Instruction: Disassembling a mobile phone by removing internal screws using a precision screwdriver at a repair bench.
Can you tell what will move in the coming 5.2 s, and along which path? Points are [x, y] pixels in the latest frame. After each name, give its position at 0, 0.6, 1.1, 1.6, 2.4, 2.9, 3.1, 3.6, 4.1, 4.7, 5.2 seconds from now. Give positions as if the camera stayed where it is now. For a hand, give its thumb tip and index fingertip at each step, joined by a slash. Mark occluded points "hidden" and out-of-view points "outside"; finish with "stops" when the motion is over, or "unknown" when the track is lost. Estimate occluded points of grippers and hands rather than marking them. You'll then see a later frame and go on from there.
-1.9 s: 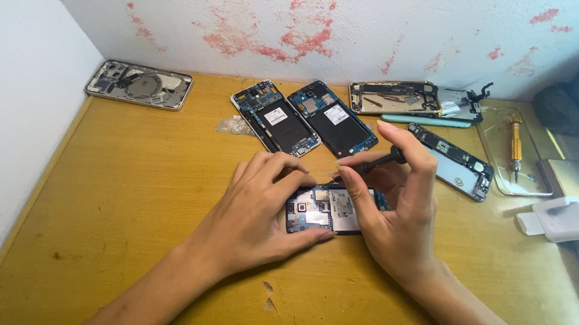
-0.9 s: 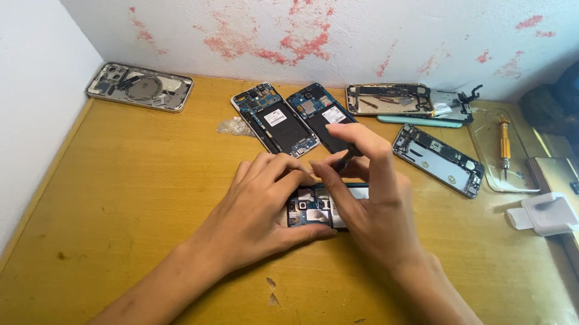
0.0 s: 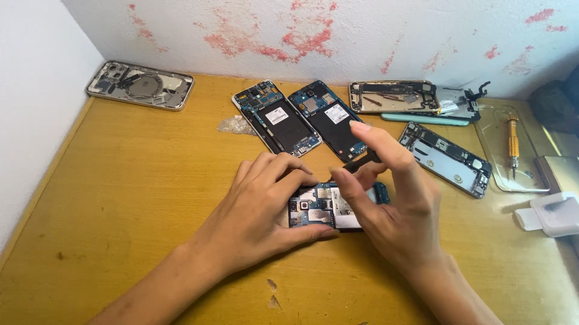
black precision screwdriver: [355, 166] [357, 160] [353, 160] [406, 155] [386, 160] [372, 170] [372, 169] [374, 170] [373, 166] [383, 154] [361, 164]
opened phone with blue board and silver battery bay: [337, 207] [335, 206] [337, 207] [337, 201] [337, 201] [338, 199] [338, 199] [338, 199] [338, 199] [338, 200] [358, 211]
left hand: [325, 236]/[311, 185] [324, 235]/[313, 184] [325, 236]/[315, 181] [326, 229]/[311, 175] [325, 231]/[314, 185] [318, 221]/[310, 211] [317, 220]/[311, 210] [316, 219]/[312, 208] [315, 211]/[310, 200] [302, 228]/[289, 175] [327, 239]/[320, 183]
right hand: [342, 173]/[366, 130] [342, 168]/[367, 121] [334, 172]/[363, 121] [384, 146]/[411, 108] [372, 148]/[402, 111] [357, 161]/[391, 119] [357, 160]/[392, 120] [360, 158]/[396, 120] [351, 172]/[401, 119] [360, 160]/[427, 103] [339, 176]/[383, 124]

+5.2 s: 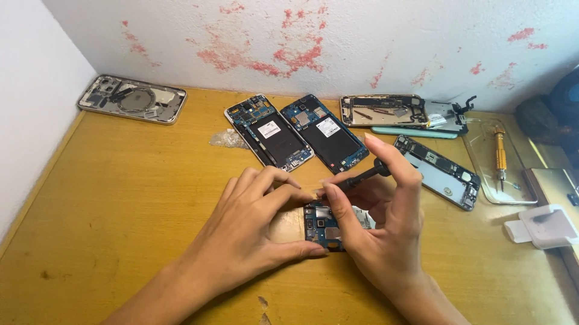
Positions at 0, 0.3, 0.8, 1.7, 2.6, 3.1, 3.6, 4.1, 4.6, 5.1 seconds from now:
black precision screwdriver: [353, 181] [350, 182] [341, 187] [338, 185] [337, 184] [337, 186] [338, 183] [332, 192] [324, 198] [391, 173]
opened phone with blue board and silver battery bay: [350, 227] [351, 227] [351, 226] [354, 226] [353, 227] [353, 227] [355, 227] [353, 227] [355, 225] [336, 211]
left hand: [320, 256]/[313, 198] [320, 257]/[309, 199] [319, 255]/[305, 201] [317, 255]/[304, 199] [319, 256]/[304, 200] [320, 255]/[307, 198] [320, 256]/[307, 198] [320, 257]/[313, 198] [321, 259]/[316, 198] [299, 240]/[291, 193]
right hand: [331, 192]/[373, 142] [330, 193]/[370, 142] [321, 198]/[349, 154] [325, 197]/[344, 152] [320, 195]/[339, 151] [328, 196]/[344, 156] [335, 193]/[346, 144] [320, 202]/[333, 160] [309, 205]/[325, 168] [376, 163]/[400, 126]

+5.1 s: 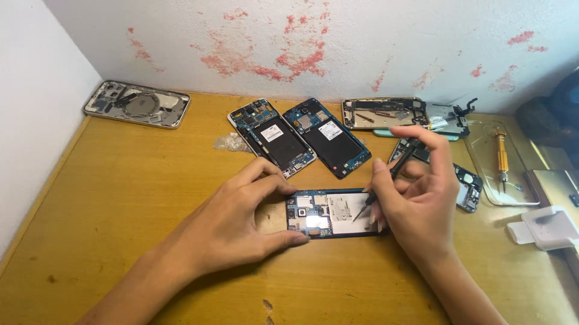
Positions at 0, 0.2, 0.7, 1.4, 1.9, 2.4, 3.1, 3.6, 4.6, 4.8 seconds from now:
black precision screwdriver: [391, 175] [394, 173] [383, 176] [368, 185] [363, 190] [364, 191] [353, 188] [342, 191] [327, 180] [318, 188]
left hand: [301, 242]/[293, 195] [300, 240]/[292, 193] [308, 248]/[295, 181] [320, 244]/[314, 216] [314, 239]/[310, 225] [314, 235]/[309, 225] [308, 241]/[292, 179] [309, 238]/[297, 191] [306, 234]/[298, 189] [311, 239]/[294, 191]
right hand: [376, 165]/[399, 129] [380, 163]/[403, 128] [369, 167]/[392, 130] [360, 174]/[388, 137] [351, 178]/[380, 141] [348, 184]/[385, 145] [333, 200]/[382, 146] [327, 202]/[362, 156] [315, 187]/[324, 142] [293, 195]/[312, 154]

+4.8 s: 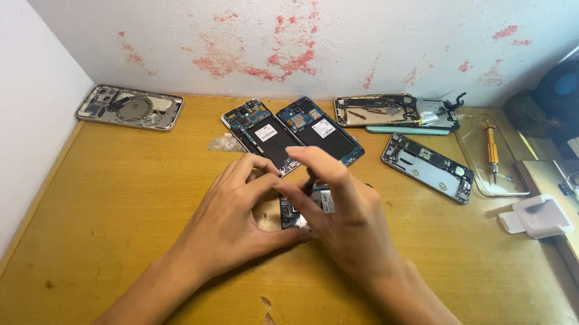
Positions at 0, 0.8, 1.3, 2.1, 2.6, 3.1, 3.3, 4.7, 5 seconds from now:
black precision screwdriver: [309, 183] [329, 184] [326, 184] [326, 185] [384, 170] [383, 172] [382, 173] [354, 183] [353, 184]
left hand: [305, 235]/[287, 188] [307, 234]/[291, 189] [308, 236]/[290, 191] [307, 237]/[292, 190] [304, 238]/[284, 191] [305, 238]/[287, 190] [305, 237]/[287, 189] [302, 231]/[296, 216] [300, 228]/[295, 216]
right hand: [286, 191]/[302, 150] [312, 190]/[335, 150] [312, 195]/[327, 151] [308, 195]/[328, 152] [372, 154]/[388, 124] [371, 156]/[384, 128] [368, 156]/[380, 129] [346, 166]/[369, 140] [345, 168]/[371, 141]

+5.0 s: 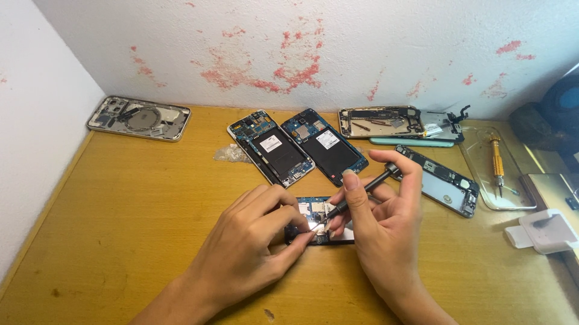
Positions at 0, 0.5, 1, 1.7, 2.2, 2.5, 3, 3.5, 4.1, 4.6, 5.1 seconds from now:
black precision screwdriver: [356, 196] [353, 197] [346, 198] [325, 211] [318, 212] [323, 209] [331, 203] [323, 211] [321, 212] [321, 211] [388, 181]
left hand: [303, 240]/[298, 228] [304, 232]/[299, 222] [305, 257]/[295, 193] [303, 248]/[296, 203] [310, 253]/[300, 206] [308, 255]/[298, 205] [309, 256]/[297, 207] [309, 256]/[300, 205] [308, 254]/[298, 205] [308, 256]/[301, 204] [303, 250]/[293, 199]
right hand: [348, 180]/[374, 154] [335, 203]/[371, 156] [327, 206]/[369, 158] [311, 223]/[330, 181] [301, 225]/[321, 175] [300, 220]/[323, 180] [314, 214]/[334, 171] [305, 223]/[325, 178] [322, 229]/[327, 175] [304, 221]/[333, 176] [373, 174]/[387, 139]

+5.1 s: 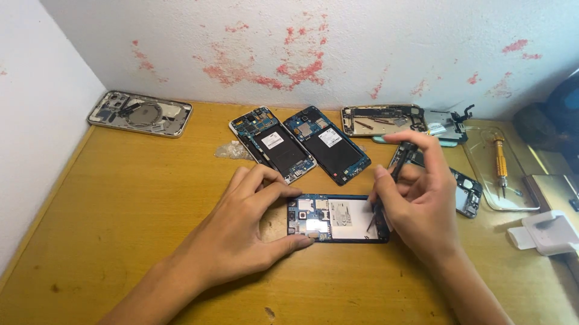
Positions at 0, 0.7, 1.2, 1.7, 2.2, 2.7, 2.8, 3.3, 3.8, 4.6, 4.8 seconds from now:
black precision screwdriver: [392, 180] [379, 186] [360, 192] [363, 196] [360, 200] [351, 205] [349, 203] [351, 198] [369, 199] [365, 201] [360, 204]
left hand: [306, 246]/[296, 196] [312, 246]/[307, 207] [312, 240]/[307, 228] [304, 235]/[304, 221] [301, 233]/[301, 219] [303, 228]/[300, 216] [300, 226]/[298, 213] [314, 252]/[303, 197] [317, 243]/[301, 191] stops
right hand: [376, 172]/[390, 137] [372, 170]/[392, 136] [351, 183]/[379, 144] [347, 195]/[387, 153] [341, 199]/[382, 161] [330, 211]/[368, 171] [330, 212]/[367, 169] [331, 207]/[372, 156] [352, 195]/[384, 155] [346, 196]/[380, 158] [339, 200]/[372, 160]

